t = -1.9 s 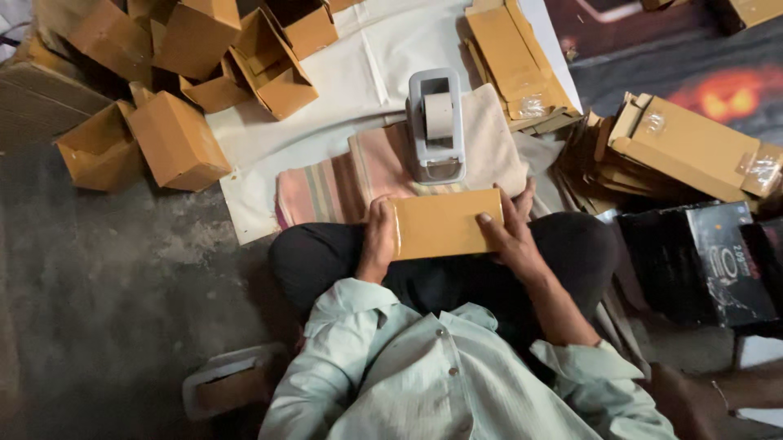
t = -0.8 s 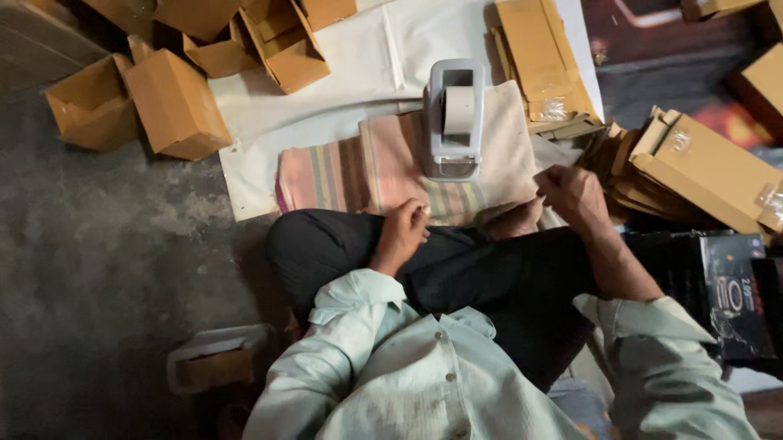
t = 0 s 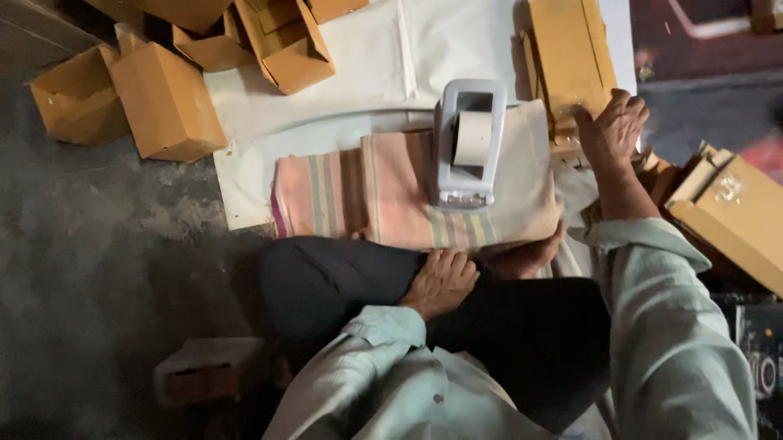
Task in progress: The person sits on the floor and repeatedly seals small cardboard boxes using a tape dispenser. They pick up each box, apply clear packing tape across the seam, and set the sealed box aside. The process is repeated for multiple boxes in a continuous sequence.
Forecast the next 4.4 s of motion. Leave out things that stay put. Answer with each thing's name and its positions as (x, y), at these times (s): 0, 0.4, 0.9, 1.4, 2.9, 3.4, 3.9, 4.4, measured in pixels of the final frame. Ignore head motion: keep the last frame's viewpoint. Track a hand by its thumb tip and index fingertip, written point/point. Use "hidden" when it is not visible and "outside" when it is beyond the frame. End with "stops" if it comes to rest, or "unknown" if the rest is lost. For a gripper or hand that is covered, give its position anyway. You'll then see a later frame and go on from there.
small brown cardboard box: (571, 55) (577, 45) (652, 192) (477, 325) (457, 322) (453, 350) (454, 322) (460, 328)
left hand: (478, 275)/(465, 274) (471, 270)/(460, 270) (490, 269)/(472, 271) (455, 263)/(462, 253) (428, 244)/(439, 226) (431, 271)/(439, 247) (421, 233)/(449, 238) (437, 240)/(452, 233)
right hand: (576, 115)/(617, 94) (586, 83)/(636, 65) (690, 250)/(684, 252) (518, 330)/(525, 335) (480, 265)/(495, 233) (478, 276)/(488, 253) (483, 263)/(480, 244) (497, 253)/(490, 248)

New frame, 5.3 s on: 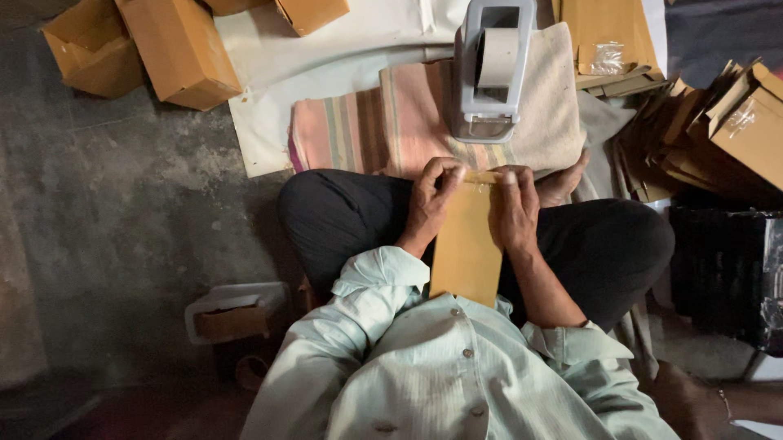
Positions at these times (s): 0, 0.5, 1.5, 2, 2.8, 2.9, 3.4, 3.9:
small brown cardboard box: (470, 238) (469, 235) (487, 224) (482, 227) (482, 230) (483, 231) (481, 239) (469, 236)
left hand: (461, 171)/(461, 170) (476, 176)/(466, 171) (475, 158)/(478, 152) (466, 154)/(475, 153) (477, 158)/(476, 155) (473, 150)/(482, 152) (475, 126)/(485, 139) (492, 147)/(489, 153)
right hand: (509, 176)/(499, 172) (507, 173)/(510, 162) (502, 110)/(504, 118) (499, 160)/(525, 153) (494, 170)/(488, 166) (493, 174)/(487, 170) (491, 178)/(483, 182) (482, 179)/(479, 176)

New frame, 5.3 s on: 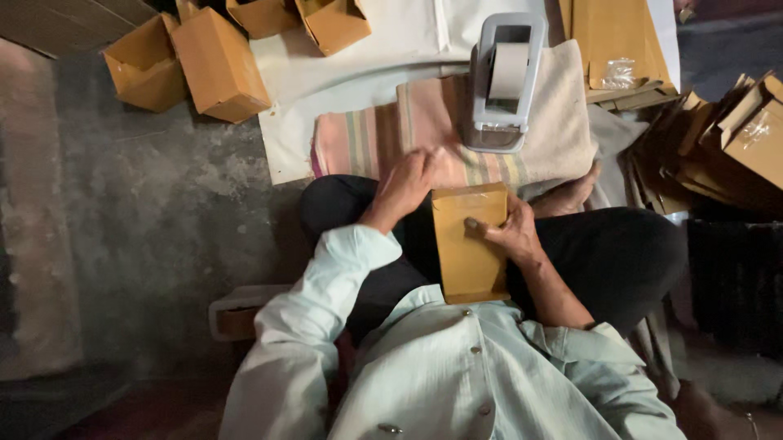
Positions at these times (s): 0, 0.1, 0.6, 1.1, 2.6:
small brown cardboard box: (471, 243) (470, 243) (466, 243) (466, 210) (468, 197)
left hand: (444, 167)/(445, 155) (452, 183)/(452, 164) (491, 199)/(468, 176) (408, 178)/(402, 176) (408, 170)/(414, 168)
right hand: (471, 222)/(475, 200) (471, 222)/(475, 200) (467, 222)/(473, 194) (524, 195)/(565, 176) (513, 193)/(509, 177)

